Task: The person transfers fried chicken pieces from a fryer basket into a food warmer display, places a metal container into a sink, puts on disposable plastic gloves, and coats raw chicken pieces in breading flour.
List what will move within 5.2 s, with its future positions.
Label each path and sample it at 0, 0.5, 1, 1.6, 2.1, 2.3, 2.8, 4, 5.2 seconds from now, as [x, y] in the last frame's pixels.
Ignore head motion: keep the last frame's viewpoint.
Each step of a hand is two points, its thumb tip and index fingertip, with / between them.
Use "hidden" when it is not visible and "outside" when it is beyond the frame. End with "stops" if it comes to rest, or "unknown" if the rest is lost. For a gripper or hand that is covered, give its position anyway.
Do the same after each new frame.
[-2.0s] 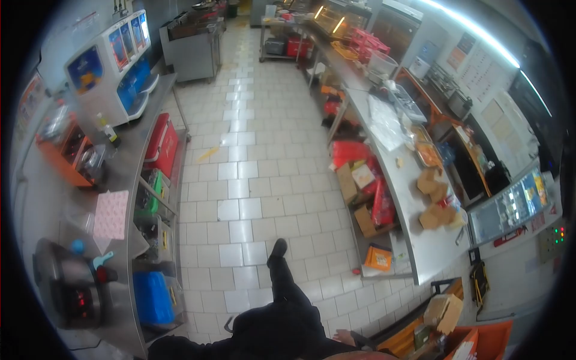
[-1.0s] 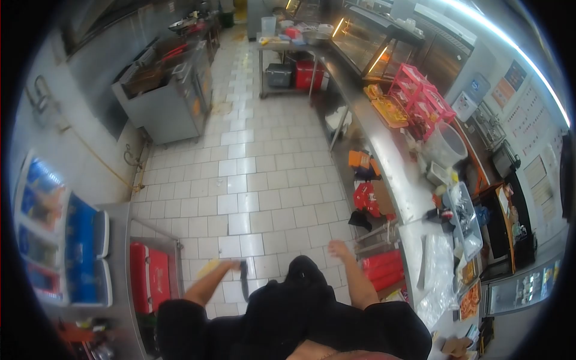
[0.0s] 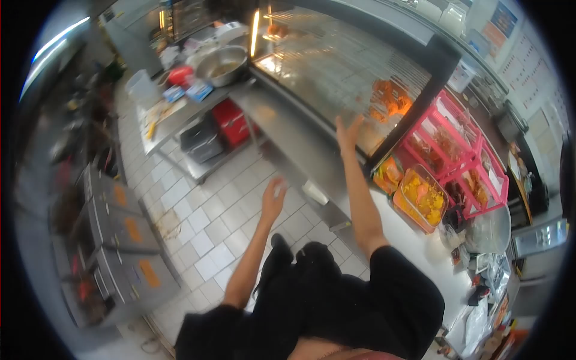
wire fryer basket with red handle: [85, 286] [85, 286] [85, 286] [85, 286] [85, 286] [85, 286] [85, 286] [67, 261] [123, 143]
large bunch of fried chicken pieces: hidden hidden hidden hidden [78, 277] [78, 277] [78, 277] [62, 267] [119, 142]
small bunch of fried chicken pieces: hidden hidden hidden hidden hidden hidden [43, 204] hidden [111, 134]
small bunch of fried chicken pieces: hidden hidden hidden hidden hidden hidden [46, 204] [55, 259] [122, 146]
food warmer sliding glass door: [301, 58] [300, 55] [295, 55] [286, 46] stops
left hand: [286, 188]/[282, 179] [302, 66]/[291, 71] [281, 51]/[272, 59] [181, 168]/[183, 169] [96, 185]/[101, 189] [93, 170]/[97, 170] [95, 211]/[100, 211] [107, 290]/[113, 292] [147, 164]/[149, 165]
right hand: [339, 118]/[361, 116] [328, 67]/[341, 55] [351, 76]/[360, 69] [265, 80]/[270, 73] [56, 138]/[52, 127] [53, 132]/[49, 126] [54, 184]/[54, 187] [55, 250]/[56, 252] [114, 143]/[115, 147]

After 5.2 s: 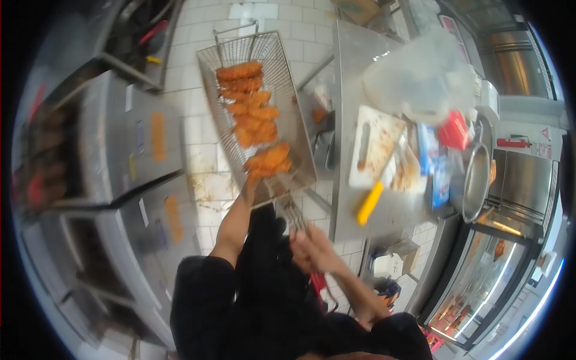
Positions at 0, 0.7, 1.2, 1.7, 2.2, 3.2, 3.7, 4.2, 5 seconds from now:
wire fryer basket with red handle: [256, 117] [256, 100] [291, 146] [403, 236] [423, 202] [417, 194] stops
large bunch of fried chicken pieces: [253, 120] [260, 99] [291, 143] [397, 228] [412, 197] [405, 189] stops
small bunch of fried chicken pieces: [239, 77] [246, 73] [287, 99] [424, 220] [432, 176] [406, 157] stops
small bunch of fried chicken pieces: [269, 161] [277, 131] [310, 193] [390, 270] [406, 231] [401, 220] stops
food warmer sliding glass door: [491, 265] [491, 265] [491, 265] [491, 265] [491, 265] [491, 265] [485, 271] [471, 309] [471, 309]
left hand: [263, 153]/[264, 153] [300, 123]/[299, 123] [299, 291]/[322, 269] [397, 322]/[401, 310] [435, 272]/[435, 263] [510, 286]/[508, 282] [480, 286]/[491, 274] [481, 303]/[483, 302] [472, 296]/[477, 293]
right hand: [298, 232]/[293, 237] [292, 161]/[288, 167] [344, 272]/[336, 275] [397, 329]/[391, 323] [440, 273]/[433, 269] [495, 240]/[493, 232] [459, 307]/[463, 305] [486, 307]/[490, 295] [504, 239]/[500, 215]

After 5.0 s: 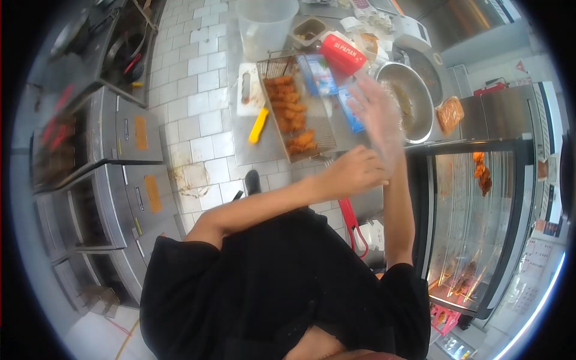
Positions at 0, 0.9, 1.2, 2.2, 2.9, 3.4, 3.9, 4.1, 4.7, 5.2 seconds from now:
large bunch of fried chicken pieces: [290, 114] [287, 113] [287, 110] [502, 178] [503, 157] [503, 162] stops
small bunch of fried chicken pieces: [281, 87] [281, 87] [281, 87] [281, 87] [281, 87] [281, 87] [275, 88] [280, 87] [500, 177] [504, 177]
left hand: [378, 184]/[384, 177] [285, 182]/[286, 180] [274, 185]/[275, 182] [284, 160]/[285, 164] [290, 166]/[289, 170] [280, 169]/[279, 170] [250, 176]/[250, 175] [252, 171]/[254, 172] [276, 173]/[276, 175] [272, 181]/[272, 182]
right hand: [382, 92]/[367, 77] [282, 117]/[272, 97] [288, 120]/[279, 98] [504, 191]/[510, 181] [508, 157]/[509, 159] [466, 140]/[474, 135] [283, 94]/[280, 81] [286, 98]/[287, 87] [506, 174]/[504, 173] [503, 171]/[503, 170]

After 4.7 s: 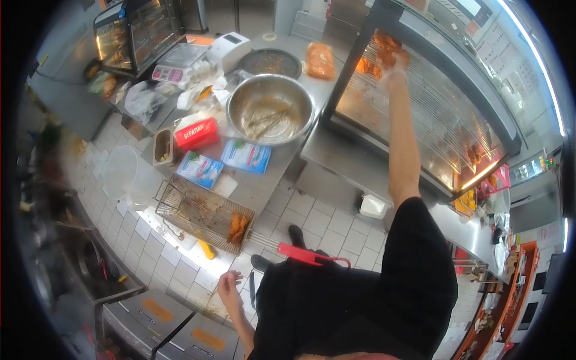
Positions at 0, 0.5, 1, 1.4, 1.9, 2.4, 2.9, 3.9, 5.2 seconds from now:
wire fryer basket with red handle: [205, 214] [205, 214] [205, 214] [205, 214] [205, 214] [205, 214] [205, 214] [206, 214] [181, 260]
small bunch of fried chicken pieces: [238, 228] [238, 228] [238, 228] [233, 228] [251, 121] [381, 42] [378, 48] [374, 57] [374, 57]
food warmer sliding glass door: [450, 139] [450, 139] [450, 139] [450, 139] [450, 139] [450, 139] [450, 139] [450, 139] [401, 103]
left hand: [230, 274]/[234, 273] [236, 279]/[239, 278] [229, 288]/[232, 288] [222, 296]/[224, 294] [221, 280]/[224, 279] [230, 278]/[232, 278] [236, 268]/[238, 268] [275, 239]/[285, 237] [264, 255]/[275, 244]
right hand: [390, 52]/[390, 53] [389, 51]/[388, 50] [237, 182]/[225, 164] [234, 237]/[230, 232] [249, 126]/[249, 113] [402, 44]/[394, 40] [390, 54]/[387, 52] [232, 175]/[222, 173] [370, 111]/[387, 102]

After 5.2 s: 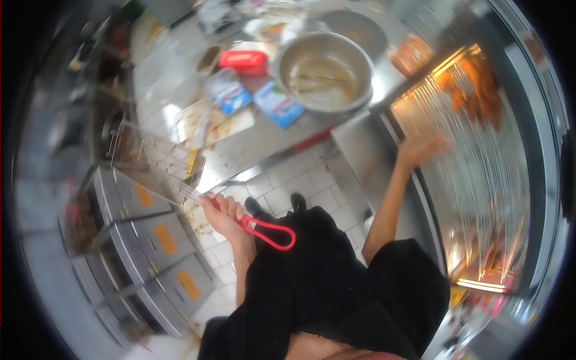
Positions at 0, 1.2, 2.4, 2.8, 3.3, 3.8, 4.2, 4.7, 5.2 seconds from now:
wire fryer basket with red handle: [157, 164] [119, 304] [132, 320] [132, 320] hidden hidden hidden hidden hidden
small rectangular metal container: [210, 58] [210, 58] [210, 58] [210, 58] [210, 58] [210, 58] [206, 49] [161, 44] [116, 66]
translucent plastic pitcher: [171, 85] [171, 85] [171, 85] [171, 85] [171, 85] [171, 85] [171, 85] [171, 85] [156, 49]
food warmer sliding glass door: [459, 148] hidden [447, 139] stops
left hand: [196, 201]/[213, 198] [123, 318]/[124, 312] [126, 314]/[124, 305] [138, 240]/[143, 238] [126, 125]/[132, 126] [202, 59]/[206, 64] [198, 58]/[201, 60] [154, 49]/[156, 50] [113, 74]/[114, 74]
right hand: [420, 132]/[446, 137] [273, 128]/[282, 112] [168, 246]/[180, 246] [151, 186]/[157, 189] [130, 145]/[133, 144] [151, 130]/[156, 132] [150, 137]/[156, 139] [139, 100]/[149, 98] [130, 65]/[136, 68]

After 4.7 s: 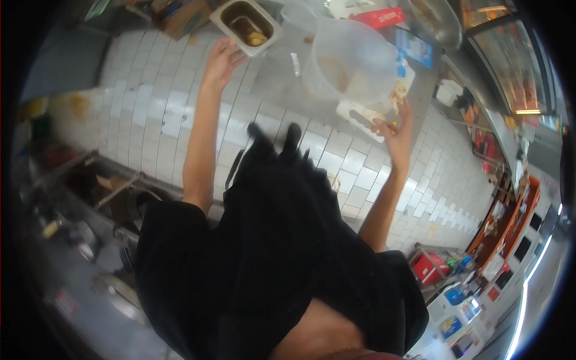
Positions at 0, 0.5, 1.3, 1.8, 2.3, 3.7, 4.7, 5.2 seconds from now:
small rectangular metal container: [247, 25] [126, 145] [65, 156] [48, 153] [39, 148] hidden hidden hidden
translucent plastic pitcher: [349, 63] [282, 30] [81, 105] [45, 127] [26, 146] hidden hidden hidden
left hand: [233, 42]/[235, 43] [134, 160]/[135, 159] [70, 163]/[71, 163] [51, 158]/[52, 158] [41, 152]/[42, 152] unknown
right hand: [381, 118]/[396, 104] [297, 75]/[305, 75] [82, 106]/[84, 104] [45, 125]/[48, 122] [26, 139]/[28, 137] unknown

